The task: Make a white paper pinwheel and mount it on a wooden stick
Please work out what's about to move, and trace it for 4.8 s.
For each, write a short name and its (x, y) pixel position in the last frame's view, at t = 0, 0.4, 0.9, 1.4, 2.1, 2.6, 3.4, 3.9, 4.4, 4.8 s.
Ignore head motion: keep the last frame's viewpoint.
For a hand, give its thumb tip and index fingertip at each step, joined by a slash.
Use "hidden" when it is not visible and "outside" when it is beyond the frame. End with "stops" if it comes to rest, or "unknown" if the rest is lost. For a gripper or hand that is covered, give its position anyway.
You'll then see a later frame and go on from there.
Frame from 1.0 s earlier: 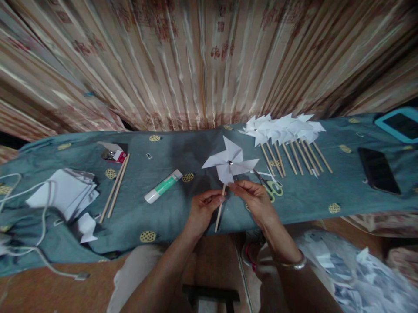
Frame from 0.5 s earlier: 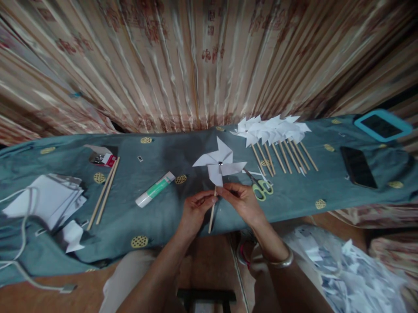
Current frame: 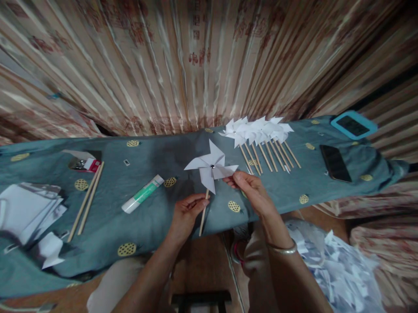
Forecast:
right hand: (233, 175)/(225, 180) (240, 168)/(234, 176) (233, 170)/(234, 179) (229, 175)/(231, 181) (219, 183)/(221, 189) (213, 187)/(215, 194) (211, 190)/(214, 202) (240, 168)/(235, 179) (241, 167)/(238, 179) (240, 166)/(240, 177)

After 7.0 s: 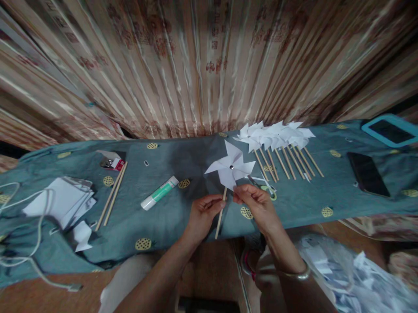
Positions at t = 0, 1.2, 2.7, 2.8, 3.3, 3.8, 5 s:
right hand: (234, 189)/(236, 200) (271, 177)/(268, 179) (234, 193)/(238, 190) (232, 194)/(236, 190) (228, 198)/(231, 191) (254, 183)/(254, 181) (243, 186)/(245, 183)

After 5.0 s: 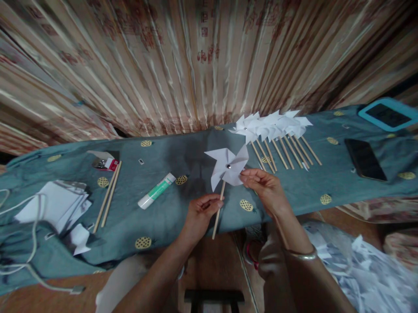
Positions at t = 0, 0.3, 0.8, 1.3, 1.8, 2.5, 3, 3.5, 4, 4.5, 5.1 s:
white paper pinwheel on a wooden stick: (228, 168) (228, 168) (228, 168) (231, 165) (211, 151) (207, 149) (266, 104) (248, 128) (246, 129) stops
left hand: (225, 203)/(224, 200) (225, 203)/(223, 199) (225, 201)/(224, 198) (229, 200)/(228, 198) (218, 186)/(216, 182) (214, 187)/(212, 181) (212, 190)/(209, 179) (212, 191)/(210, 180) (212, 190)/(211, 180) (213, 191)/(212, 181) (214, 193)/(213, 184)
right hand: (240, 178)/(242, 175) (238, 181)/(240, 178) (232, 186)/(236, 184) (228, 185)/(231, 185) (212, 205)/(213, 206) (206, 204)/(209, 207) (265, 158)/(267, 162) (254, 163)/(256, 164) stops

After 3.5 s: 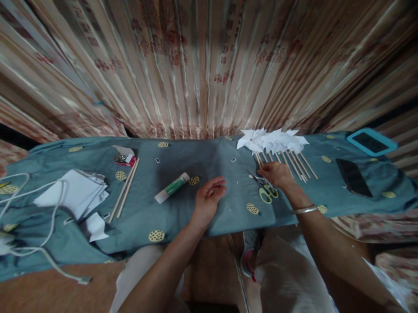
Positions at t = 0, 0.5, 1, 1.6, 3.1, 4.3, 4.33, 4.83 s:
left hand: (227, 189)/(224, 180) (227, 189)/(225, 181) (228, 189)/(226, 181) (227, 192)/(227, 184) (226, 303)/outside (87, 193)/(83, 188) (85, 193)/(82, 188) unknown
right hand: (259, 171)/(260, 173) (257, 171)/(261, 174) (258, 171)/(260, 171) (259, 171)/(263, 171) (221, 192)/(219, 193) stops

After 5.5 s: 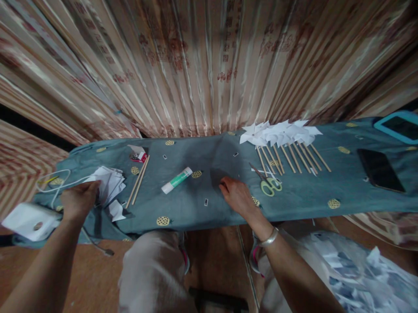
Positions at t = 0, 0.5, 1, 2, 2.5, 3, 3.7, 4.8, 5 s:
square sheet of white paper: hidden hidden (100, 180) (87, 182) (71, 184) (128, 175) (218, 188) (215, 192) (216, 192)
right hand: (222, 186)/(220, 185) (222, 185)/(221, 185) (221, 185)/(221, 185) (221, 186)/(221, 186) (221, 186)/(221, 186) (221, 186)/(221, 186) (246, 184)/(242, 182) (219, 206)/(215, 207) (216, 209)/(212, 207)

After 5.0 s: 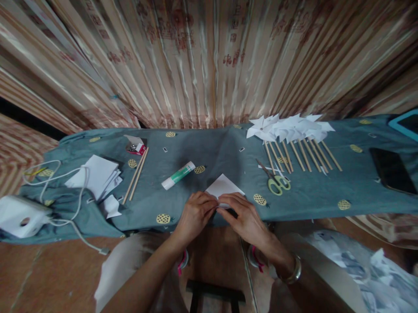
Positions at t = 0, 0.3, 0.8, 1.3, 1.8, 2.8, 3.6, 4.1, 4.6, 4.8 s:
square sheet of white paper: (223, 190) (223, 191) (223, 191) (216, 196) (216, 196) (216, 198) (223, 195) (222, 197) (220, 194) (220, 194)
left hand: (217, 207)/(220, 206) (216, 209)/(220, 206) (213, 210)/(216, 196) (203, 221)/(206, 203) (201, 222)/(207, 207) (212, 231)/(216, 207) (215, 220)/(219, 202) (215, 213)/(219, 209) (218, 223)/(226, 210) (221, 226)/(227, 209)
right hand: (220, 208)/(216, 205) (217, 211)/(214, 211) (214, 202)/(210, 187) (211, 198)/(216, 177) (210, 212)/(218, 181) (216, 194)/(216, 176) (228, 218)/(221, 208) (232, 211)/(228, 213) (230, 192)/(227, 194) (227, 191)/(226, 194)

